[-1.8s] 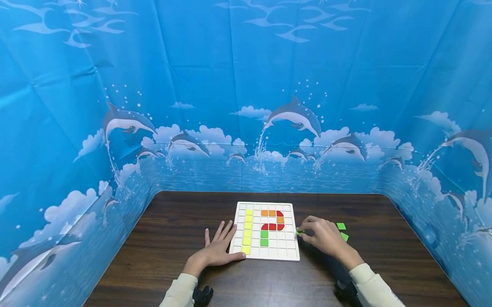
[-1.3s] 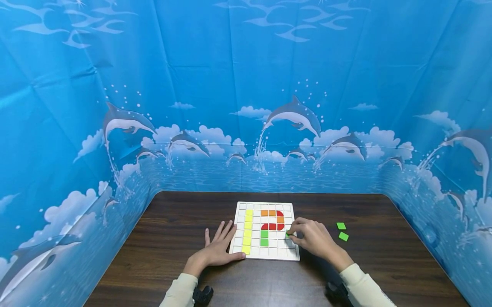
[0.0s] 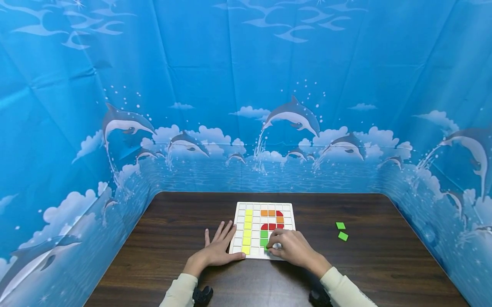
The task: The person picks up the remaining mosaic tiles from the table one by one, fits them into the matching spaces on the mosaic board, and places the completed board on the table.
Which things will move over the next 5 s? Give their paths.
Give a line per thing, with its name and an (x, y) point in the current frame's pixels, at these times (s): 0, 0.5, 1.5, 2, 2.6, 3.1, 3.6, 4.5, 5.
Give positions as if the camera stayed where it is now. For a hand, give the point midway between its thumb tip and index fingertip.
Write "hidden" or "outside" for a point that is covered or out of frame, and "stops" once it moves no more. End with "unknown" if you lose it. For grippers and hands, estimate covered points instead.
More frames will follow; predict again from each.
right hand: (261, 251) (258, 254) (259, 255) (261, 254) (275, 245) (295, 235) (318, 225) (335, 226) (336, 229)

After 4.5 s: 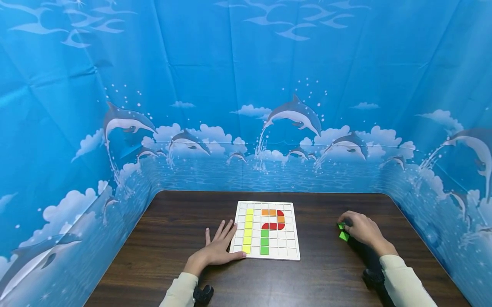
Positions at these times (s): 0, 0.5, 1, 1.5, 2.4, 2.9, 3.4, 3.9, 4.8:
green square mosaic tile: (341, 226) (342, 226) (341, 226) (341, 226) (334, 227) (324, 227) (314, 227) (303, 230) (286, 235)
right hand: (336, 226) (337, 229) (337, 229) (337, 229) (328, 229) (319, 230) (309, 231) (297, 234) (281, 241)

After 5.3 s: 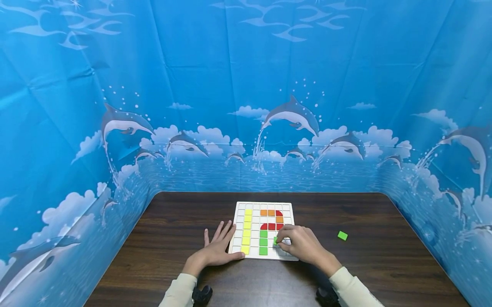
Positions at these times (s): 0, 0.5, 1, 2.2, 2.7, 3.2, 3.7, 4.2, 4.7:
green square mosaic tile: (276, 241) (271, 248) stops
right hand: (271, 245) (267, 252) (267, 254) (267, 254) (277, 246) (293, 240) (310, 235) (323, 232) (331, 232)

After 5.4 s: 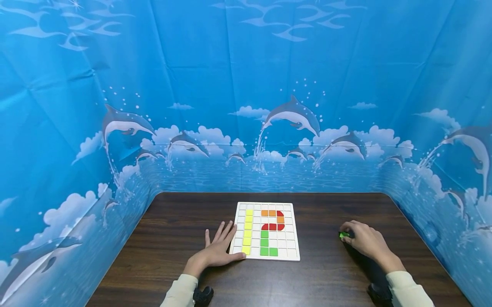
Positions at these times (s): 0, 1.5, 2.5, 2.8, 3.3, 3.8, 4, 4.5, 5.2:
green square mosaic tile: (343, 235) (341, 235) (330, 233) (324, 232) (315, 231) (306, 233) (302, 234) (294, 239) (283, 246)
right hand: (336, 238) (336, 239) (325, 238) (319, 237) (311, 236) (301, 238) (298, 240) (290, 243) (279, 251)

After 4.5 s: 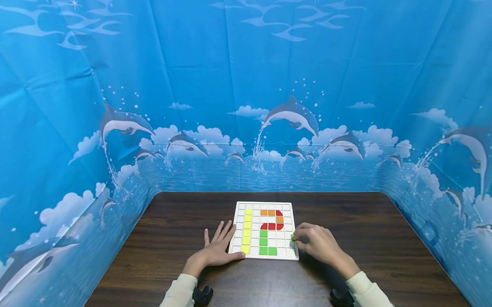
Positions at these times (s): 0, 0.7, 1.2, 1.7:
green square mosaic tile: (293, 238) (282, 245) (281, 251) (281, 251)
right hand: (289, 242) (278, 250) (275, 255) (275, 256)

